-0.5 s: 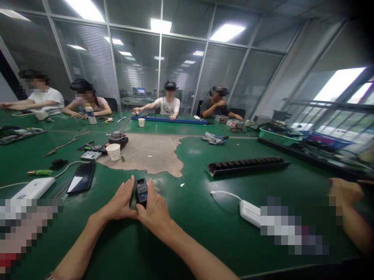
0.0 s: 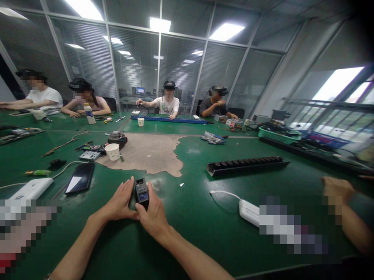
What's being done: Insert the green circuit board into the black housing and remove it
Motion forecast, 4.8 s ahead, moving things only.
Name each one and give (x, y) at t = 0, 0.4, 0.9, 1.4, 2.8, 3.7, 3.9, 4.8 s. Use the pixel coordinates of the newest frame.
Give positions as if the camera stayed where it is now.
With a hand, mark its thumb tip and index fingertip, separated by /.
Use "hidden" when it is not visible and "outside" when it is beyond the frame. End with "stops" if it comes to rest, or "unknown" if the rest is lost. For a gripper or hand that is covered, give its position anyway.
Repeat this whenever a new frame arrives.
black plastic housing: (142, 191) (155, 177) (164, 188) (165, 188) (143, 191) (153, 177) (160, 184) (164, 190)
right hand: (139, 206)/(149, 182) (153, 190)/(164, 169) (162, 201)/(172, 180) (165, 200)/(172, 180) (139, 208)/(149, 179) (151, 192)/(162, 171) (159, 195)/(168, 175) (163, 202)/(173, 181)

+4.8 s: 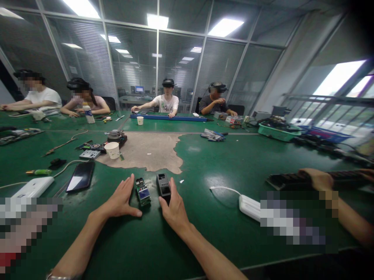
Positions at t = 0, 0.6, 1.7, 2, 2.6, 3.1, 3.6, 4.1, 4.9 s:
black plastic housing: (164, 186) (144, 182) (139, 189) (153, 176) (168, 185) (169, 182) (139, 183) (138, 190) (150, 176)
right hand: (163, 198)/(172, 177) (142, 193)/(152, 170) (135, 202)/(147, 178) (150, 187)/(162, 167) (164, 197)/(176, 178) (166, 192)/(177, 173) (136, 194)/(148, 170) (135, 205)/(147, 178) (147, 189)/(159, 167)

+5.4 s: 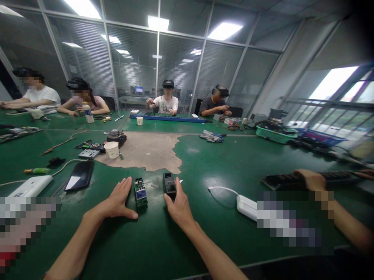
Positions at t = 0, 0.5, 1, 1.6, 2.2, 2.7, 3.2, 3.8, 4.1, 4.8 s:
black plastic housing: (169, 186) (171, 186) (169, 183) (141, 184) (140, 188) (140, 188) (167, 181) (169, 187) (167, 183) (139, 185)
right hand: (168, 195)/(177, 178) (167, 196)/(180, 176) (167, 192)/(178, 175) (138, 196)/(148, 171) (136, 204)/(148, 177) (137, 201)/(149, 177) (164, 189)/(175, 170) (164, 197)/(178, 177) (165, 193)/(175, 173) (137, 198)/(147, 172)

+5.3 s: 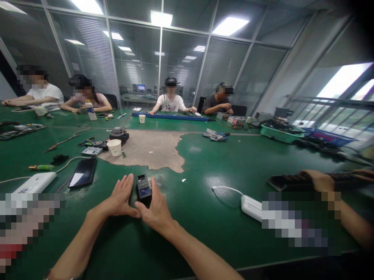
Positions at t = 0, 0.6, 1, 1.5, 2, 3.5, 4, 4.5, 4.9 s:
black plastic housing: (144, 188) (155, 177) (175, 186) (176, 187) (145, 181) (154, 176) (175, 187) (167, 182) (144, 182)
right hand: (139, 205)/(153, 177) (154, 189)/(165, 166) (173, 194)/(183, 177) (174, 195)/(185, 177) (143, 192)/(154, 168) (150, 187)/(162, 166) (172, 197)/(184, 178) (164, 192)/(174, 171) (140, 194)/(151, 167)

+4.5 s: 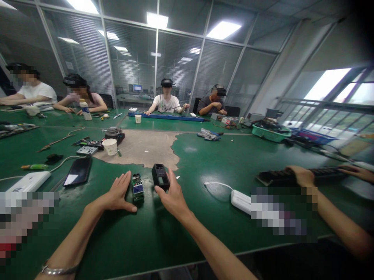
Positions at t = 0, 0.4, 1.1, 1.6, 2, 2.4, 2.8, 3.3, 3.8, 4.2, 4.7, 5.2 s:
black plastic housing: (161, 177) (139, 178) (137, 185) (139, 176) (167, 181) (169, 184) (155, 177) (135, 179) (136, 185) (138, 178) (172, 181) (173, 184)
right hand: (158, 187)/(168, 167) (135, 189)/(146, 164) (131, 201)/(146, 172) (136, 190)/(149, 166) (166, 190)/(176, 172) (165, 196)/(178, 175) (152, 188)/(164, 166) (131, 192)/(144, 166) (131, 201)/(145, 172) (135, 190)/(147, 167) (169, 189)/(180, 171) (170, 195)/(182, 173)

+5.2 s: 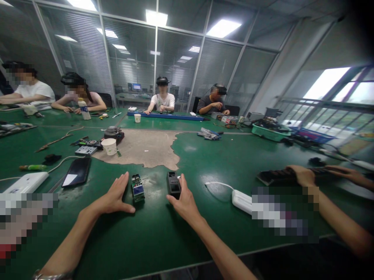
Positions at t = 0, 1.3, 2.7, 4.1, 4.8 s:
black plastic housing: (174, 184) (137, 186) (170, 184) (138, 180) (138, 186)
right hand: (171, 195)/(183, 174) (133, 201)/(146, 174) (166, 191)/(179, 174) (133, 191)/(148, 166) (132, 202)/(149, 173)

